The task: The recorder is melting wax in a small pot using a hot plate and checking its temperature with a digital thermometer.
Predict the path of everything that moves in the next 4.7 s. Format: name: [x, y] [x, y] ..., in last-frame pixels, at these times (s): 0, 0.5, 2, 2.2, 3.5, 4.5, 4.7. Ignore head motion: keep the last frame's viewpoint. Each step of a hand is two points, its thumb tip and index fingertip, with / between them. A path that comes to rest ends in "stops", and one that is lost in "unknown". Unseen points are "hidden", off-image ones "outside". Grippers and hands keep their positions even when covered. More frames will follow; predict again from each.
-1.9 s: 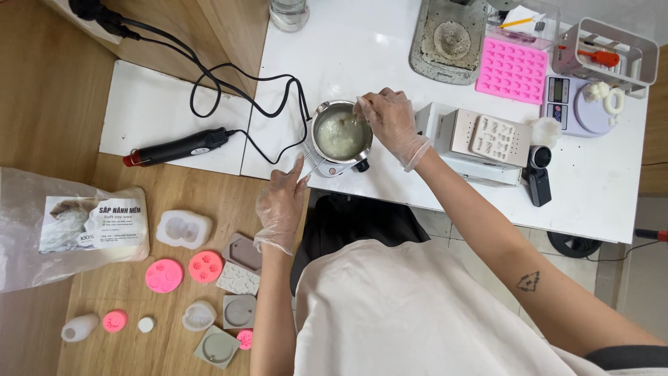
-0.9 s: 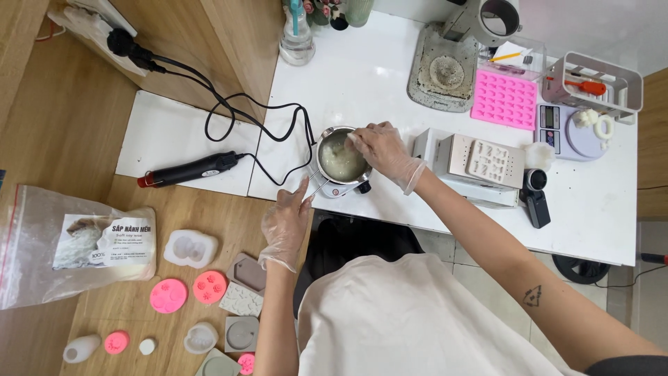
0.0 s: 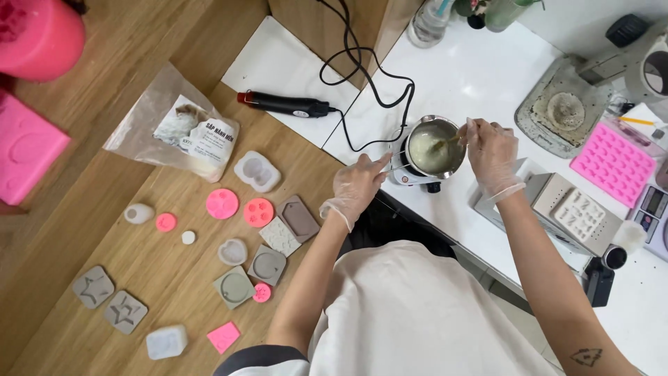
right hand: [466, 121]/[463, 131] [445, 137]/[448, 142] [454, 135]/[453, 139] [454, 135]/[455, 138] [462, 129]/[459, 131] [459, 133]/[456, 131] [461, 136]/[457, 137]

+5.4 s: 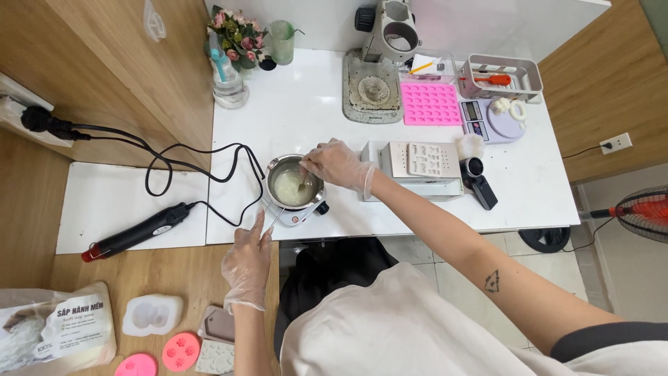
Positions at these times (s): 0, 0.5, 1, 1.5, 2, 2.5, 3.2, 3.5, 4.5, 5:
small gold spoon: [306, 176] [301, 178] [298, 178] [295, 182] [294, 183] [289, 187] [291, 179] [296, 189] [296, 185] [292, 180]
right hand: [305, 165]/[307, 163] [300, 168]/[302, 164] [295, 169]/[299, 168] [292, 172]/[299, 172] [292, 174]/[295, 175] [287, 178]/[294, 177] [289, 169]/[295, 172] [290, 175]/[303, 183] [294, 170]/[303, 178] [291, 169]/[300, 171]

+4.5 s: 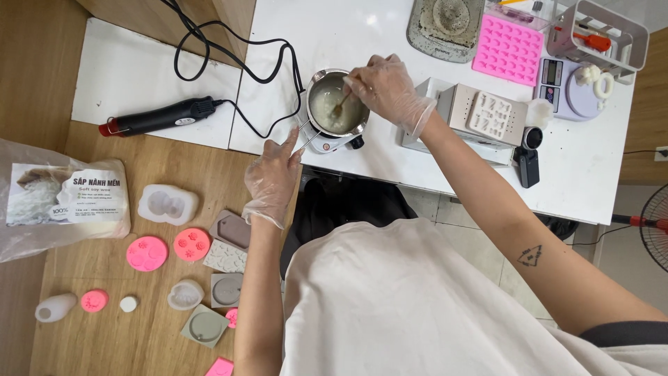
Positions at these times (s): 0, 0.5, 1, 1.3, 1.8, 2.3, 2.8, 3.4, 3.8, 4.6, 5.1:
small gold spoon: [344, 99] [342, 93] [331, 85] [348, 106] [333, 91] [337, 105] [337, 85] [344, 95] [347, 84] [362, 82] [361, 79]
left hand: [300, 151]/[293, 126] [300, 151]/[293, 126] [299, 151]/[292, 126] [298, 150]/[294, 126] [299, 150]/[293, 125] [299, 149]/[294, 126] [297, 150]/[292, 124] [301, 150]/[299, 127] [300, 150]/[297, 130] [207, 123]/[178, 101] [193, 127]/[164, 107]
right hand: [347, 81]/[354, 93] [345, 78]/[353, 84] [333, 84]/[335, 84] [346, 94]/[355, 100] [338, 86]/[343, 85] [339, 95]/[346, 101] [346, 70]/[346, 74] [354, 78]/[349, 83] [355, 66]/[354, 73] [374, 64]/[367, 70] [380, 62]/[370, 72]

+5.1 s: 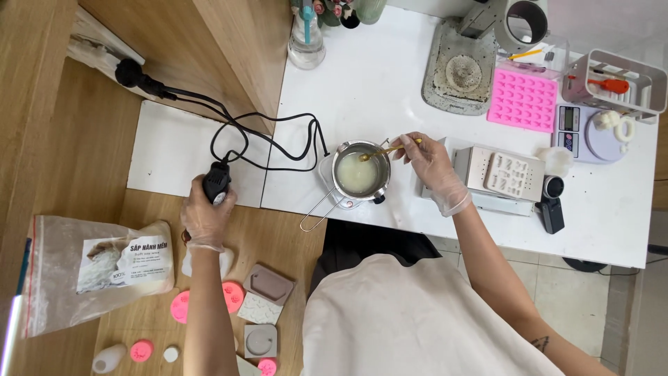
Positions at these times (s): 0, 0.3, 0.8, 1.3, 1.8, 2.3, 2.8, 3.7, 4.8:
small gold spoon: [386, 151] [385, 157] [396, 158] [402, 158] [404, 158] [393, 161] [384, 153] [397, 164] [397, 164]
black corded heat gun with red nozzle: [209, 196] [196, 219] [344, 195] [390, 164] [400, 147] [408, 155] [387, 156] [412, 162] [373, 157]
left hand: [231, 193]/[206, 178] [218, 190]/[196, 199] [313, 187]/[303, 149] [340, 161]/[345, 142] [391, 149]/[364, 127] [388, 164]/[326, 80] [370, 157]/[293, 89] [384, 175]/[370, 142] [354, 141]/[316, 86]
right hand: [403, 137]/[394, 144] [398, 140]/[389, 148] [403, 146]/[394, 153] [405, 146]/[396, 152] [406, 148]/[398, 154] [393, 149]/[387, 150] [379, 143]/[380, 138] [373, 153]/[361, 149] [383, 131]/[378, 120]

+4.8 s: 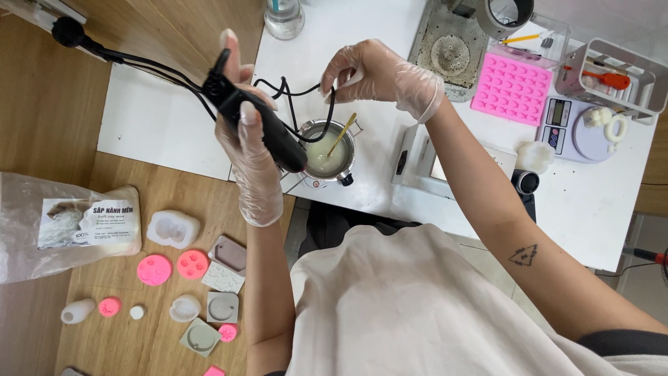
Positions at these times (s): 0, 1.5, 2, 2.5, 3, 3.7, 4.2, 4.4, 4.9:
black corded heat gun with red nozzle: [257, 123] [278, 118] [280, 118] [285, 117] [291, 119] [296, 122] stops
left hand: [248, 106]/[230, 45] [285, 109]/[291, 105] [283, 111]/[291, 102] [295, 110]/[295, 104] [303, 113]/[304, 109] [304, 115]/[303, 113] [308, 111]/[305, 104] [309, 110]/[298, 94] [309, 110]/[306, 106]
right hand: [335, 103]/[327, 91] [340, 144]/[341, 139] [358, 147]/[353, 138] [363, 145]/[360, 135] [362, 149]/[359, 140] stops

